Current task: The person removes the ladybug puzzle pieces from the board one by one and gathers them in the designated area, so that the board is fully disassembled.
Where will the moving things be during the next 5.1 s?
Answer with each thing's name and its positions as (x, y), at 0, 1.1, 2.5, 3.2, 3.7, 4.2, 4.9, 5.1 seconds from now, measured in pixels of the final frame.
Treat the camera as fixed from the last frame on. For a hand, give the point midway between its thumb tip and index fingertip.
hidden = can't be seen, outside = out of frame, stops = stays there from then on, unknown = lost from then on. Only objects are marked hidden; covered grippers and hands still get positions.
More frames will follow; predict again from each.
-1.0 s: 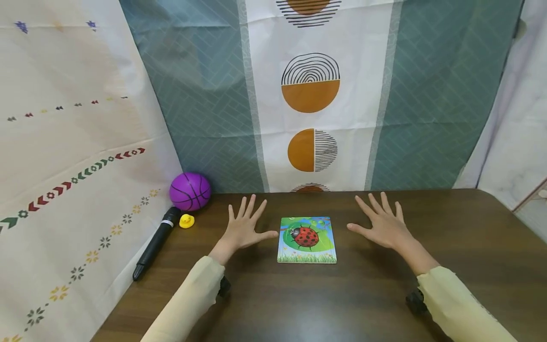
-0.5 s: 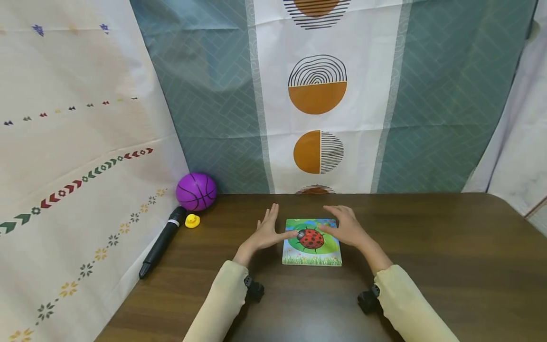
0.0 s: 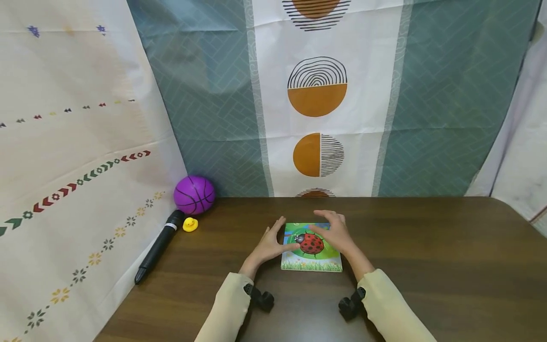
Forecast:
right hand: (310, 220) (295, 228) (288, 231) (287, 232) (288, 231) stops

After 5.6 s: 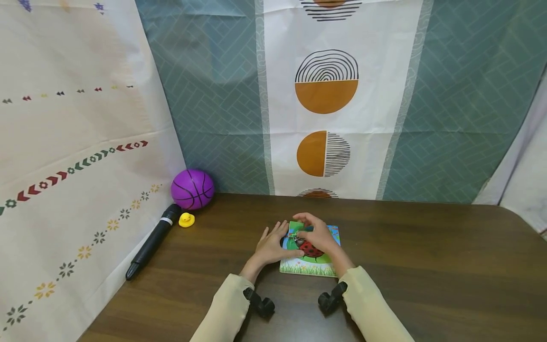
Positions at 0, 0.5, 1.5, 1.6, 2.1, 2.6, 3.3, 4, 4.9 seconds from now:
green leaf corner puzzle piece: (297, 229) (296, 229) (338, 218) (348, 219) (378, 221) (382, 224) stops
right hand: (293, 226) (295, 223) (340, 213) (350, 213) (381, 215) (384, 216) (387, 218) (387, 216) (342, 217)

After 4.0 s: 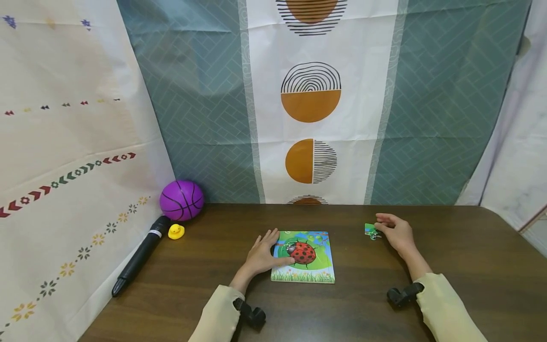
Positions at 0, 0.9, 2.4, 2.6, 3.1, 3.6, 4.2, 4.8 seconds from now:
right hand: (374, 220) (331, 222) (287, 238) (287, 240) (287, 242) (287, 241) (287, 240) (288, 236)

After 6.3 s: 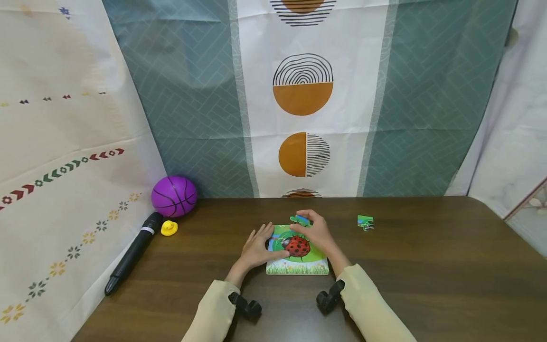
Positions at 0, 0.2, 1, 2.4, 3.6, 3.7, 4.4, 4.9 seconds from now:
blue, green and red edge puzzle piece: (301, 220) (310, 220) (373, 218) (384, 222) stops
right hand: (292, 221) (302, 217) (362, 212) (374, 221) (331, 217) (326, 220) (303, 242) (303, 243)

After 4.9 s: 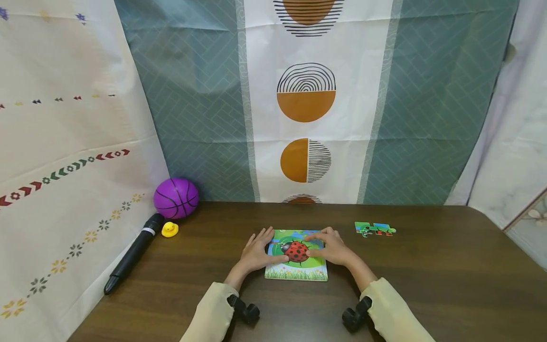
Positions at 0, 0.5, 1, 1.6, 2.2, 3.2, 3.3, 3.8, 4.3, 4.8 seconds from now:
blue and light green corner puzzle piece: (314, 238) (314, 238) (314, 239) (314, 238) (312, 236) (313, 234) (313, 234) (334, 224) (381, 219) (408, 224)
right hand: (303, 248) (303, 247) (303, 247) (305, 245) (306, 244) (311, 233) (312, 233) (334, 220) (381, 214) (407, 218)

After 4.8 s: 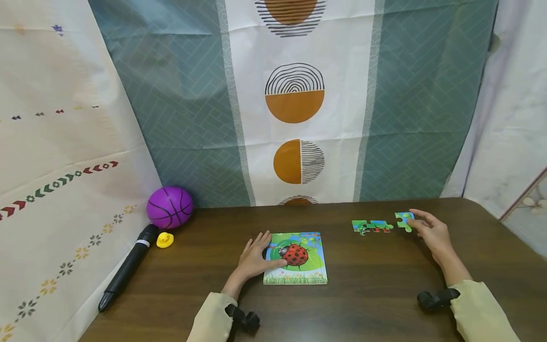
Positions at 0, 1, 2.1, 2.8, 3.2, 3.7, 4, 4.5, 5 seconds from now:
right hand: (403, 214) (400, 221) (400, 223) (401, 224) (402, 224) (405, 223) (404, 226) (401, 226) (399, 224)

